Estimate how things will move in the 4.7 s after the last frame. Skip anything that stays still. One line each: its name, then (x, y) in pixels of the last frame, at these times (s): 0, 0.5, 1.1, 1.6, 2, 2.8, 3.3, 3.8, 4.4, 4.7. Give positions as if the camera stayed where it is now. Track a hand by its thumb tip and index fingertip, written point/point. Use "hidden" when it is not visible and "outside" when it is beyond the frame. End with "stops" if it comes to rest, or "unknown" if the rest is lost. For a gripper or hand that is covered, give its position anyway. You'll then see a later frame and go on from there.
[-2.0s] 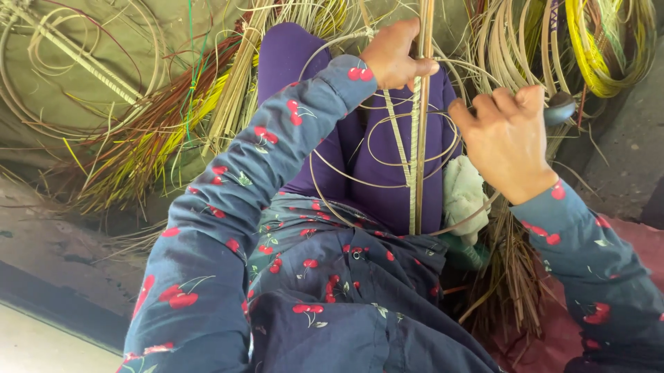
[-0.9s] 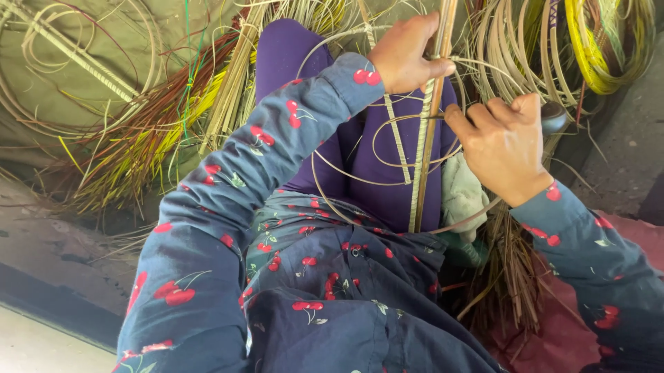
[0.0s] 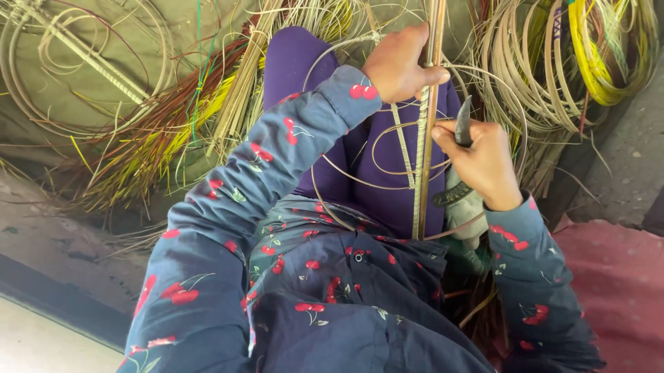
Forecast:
black curved sickle knife: (462, 166) (486, 123) (577, 118) (564, 106) (559, 103) (572, 118) (492, 201) (443, 189) (455, 196) (565, 239)
cane hoop with wrapped crossbar: (421, 150) (424, 150) (426, 153) (427, 152) (428, 153) (427, 151) (412, 152) (408, 152) stops
flat bamboo stick: (432, 108) (434, 107) (440, 109) (442, 108) (443, 110) (441, 108) (421, 109) (416, 108) (419, 109) (413, 108)
left hand: (439, 77)/(431, 52) (442, 79)/(439, 55) (448, 79)/(441, 57) (452, 77)/(439, 51) (455, 76)/(442, 49) (451, 73)/(437, 50) (428, 78)/(417, 55) (421, 78)/(412, 55) (425, 80)/(416, 55) (422, 79)/(410, 55)
right hand: (441, 136)/(439, 129) (480, 138)/(473, 127) (453, 124)/(489, 129) (452, 121)/(486, 129) (460, 121)/(486, 130) (449, 123)/(493, 128) (483, 175)/(474, 154) (446, 160)/(445, 148) (503, 160)/(504, 142) (600, 186)/(643, 160)

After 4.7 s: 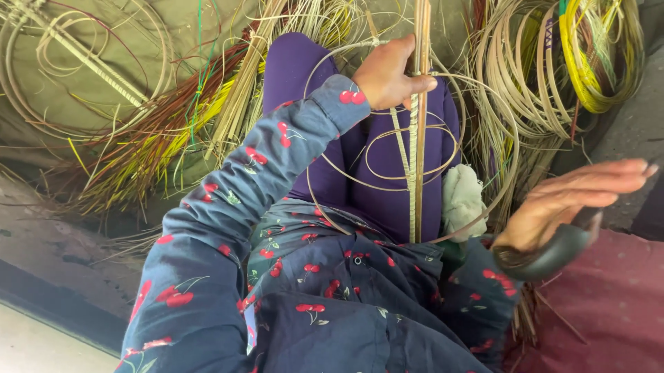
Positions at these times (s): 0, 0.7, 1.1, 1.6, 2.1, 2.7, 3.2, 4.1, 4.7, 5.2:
black curved sickle knife: (569, 243) (409, 223) (535, 155) (502, 147) (489, 162) (500, 155) (500, 151) (505, 187) (487, 190) (498, 191)
right hand: (602, 192)/(643, 168) (419, 196)/(424, 194) (462, 150)/(476, 144) (432, 134)/(438, 134) (426, 138)/(428, 130) (431, 136)/(434, 132) (430, 135)/(436, 130) (432, 186)/(436, 184) (427, 183)/(429, 183) (434, 185)/(438, 184)

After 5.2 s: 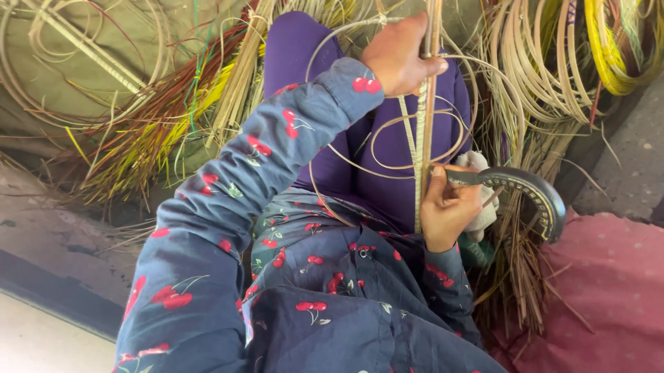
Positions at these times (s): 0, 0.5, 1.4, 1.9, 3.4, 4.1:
black curved sickle knife: (508, 177) (492, 192) (522, 199) (495, 192) (494, 195) (510, 184)
right hand: (439, 171)/(444, 170) (431, 173)/(433, 171) (450, 174)/(461, 170) (433, 168)/(433, 168) (433, 170)/(436, 169) (439, 172)/(448, 171)

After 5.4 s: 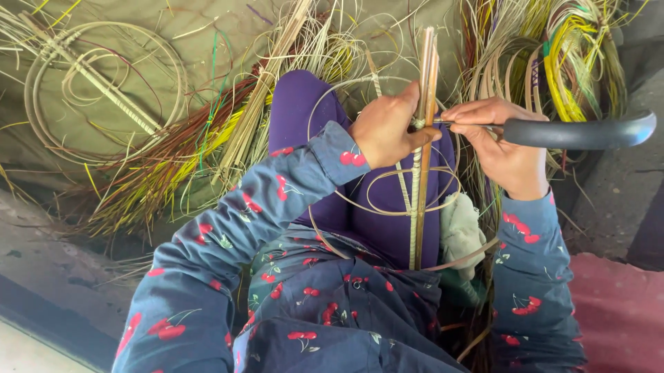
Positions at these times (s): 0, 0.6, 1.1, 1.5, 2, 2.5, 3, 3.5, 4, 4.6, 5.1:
black curved sickle knife: (550, 135) (554, 149) (555, 150) (555, 160) (565, 154) (566, 156) (565, 157) (570, 169) (558, 171) (571, 158) (575, 165)
cane hoop with wrapped crossbar: (416, 186) (419, 189) (419, 188) (423, 189) (426, 189) (426, 190) (426, 192) (431, 200) stops
flat bamboo stick: (426, 153) (431, 154) (434, 154) (435, 154) (438, 155) (437, 155) (438, 156) (438, 169) (439, 161) (443, 163) (443, 167)
left hand: (433, 134)/(415, 99) (441, 136)/(419, 101) (443, 136)/(422, 101) (444, 137)/(422, 105) (447, 138)/(428, 101) (448, 139)/(425, 106) (447, 141)/(426, 110) (446, 148)/(434, 110) (446, 142)/(431, 113) (450, 144)/(434, 115) (451, 146)/(435, 117)
right hand: (452, 125)/(459, 124) (453, 130)/(464, 127) (454, 131)/(465, 127) (457, 135)/(462, 133) (466, 132)/(478, 130) (468, 134)/(477, 132) (467, 134)/(476, 135) (470, 136)/(472, 139) (468, 135)/(473, 138) (476, 136)/(481, 138) (476, 137)/(482, 142)

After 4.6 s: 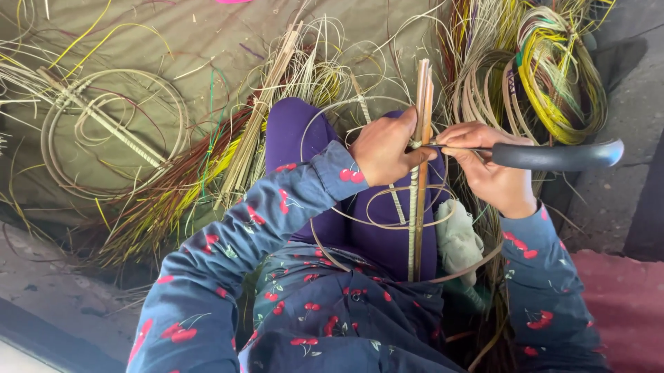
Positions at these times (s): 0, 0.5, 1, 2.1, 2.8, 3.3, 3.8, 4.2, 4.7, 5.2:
black curved sickle knife: (531, 157) (534, 164) (571, 173) (442, 247) (462, 228) (445, 221) (424, 224) (460, 206) (493, 251) (452, 231)
cane hoop with wrapped crossbar: (413, 205) (414, 206) (415, 207) (390, 201) (117, 159) (128, 156) stops
cane hoop with wrapped crossbar: (392, 190) (392, 190) (392, 190) (392, 190) (392, 190) (396, 159) (363, 192) (364, 192) (358, 180) (371, 187)
flat bamboo stick: (423, 174) (423, 178) (419, 178) (422, 161) (431, 147) (416, 144) (366, 162) (360, 205) (347, 182) (359, 200)
left hand: (426, 156)/(409, 132) (427, 158)/(410, 133) (425, 153)/(406, 131) (368, 123)/(364, 131) outside (331, 118)/(324, 111) (288, 197)/(275, 190) (339, 174)/(348, 161) (366, 186)/(359, 176) (340, 161)/(337, 146)
right hand: (445, 146)/(450, 147) (445, 147)/(452, 151) (478, 159)/(487, 159) (430, 265)/(433, 261) (461, 255)/(459, 246) (445, 249)/(444, 240) (434, 247)/(431, 245) (460, 229)/(459, 228) (475, 267)/(487, 267) (445, 267)/(459, 249)

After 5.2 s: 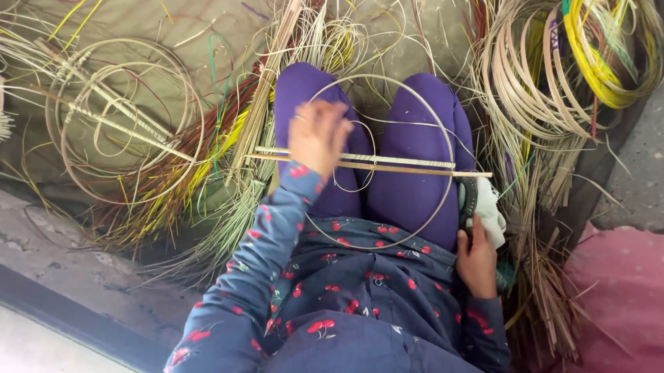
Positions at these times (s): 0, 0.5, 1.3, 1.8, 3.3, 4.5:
black curved sickle knife: (470, 197) (469, 189) (469, 189) (482, 204) (460, 205) (460, 205)
flat bamboo stick: (368, 167) (382, 99) (273, 132) (225, 95) (376, 223) (381, 227)
coil of yellow strips: (614, 46) (614, 46) (614, 46) (614, 46) (614, 46) (642, 35)
left hand: (348, 126)/(343, 109) (273, 130)/(273, 125) (255, 124)/(270, 128) (230, 147)/(239, 140) (396, 226)/(392, 220) (398, 231)/(391, 225)
right hand: (461, 234)/(477, 215) (460, 230)/(462, 225) (456, 234)/(458, 227) (466, 239)/(463, 232) (467, 238)/(466, 244) (594, 124)/(598, 118)

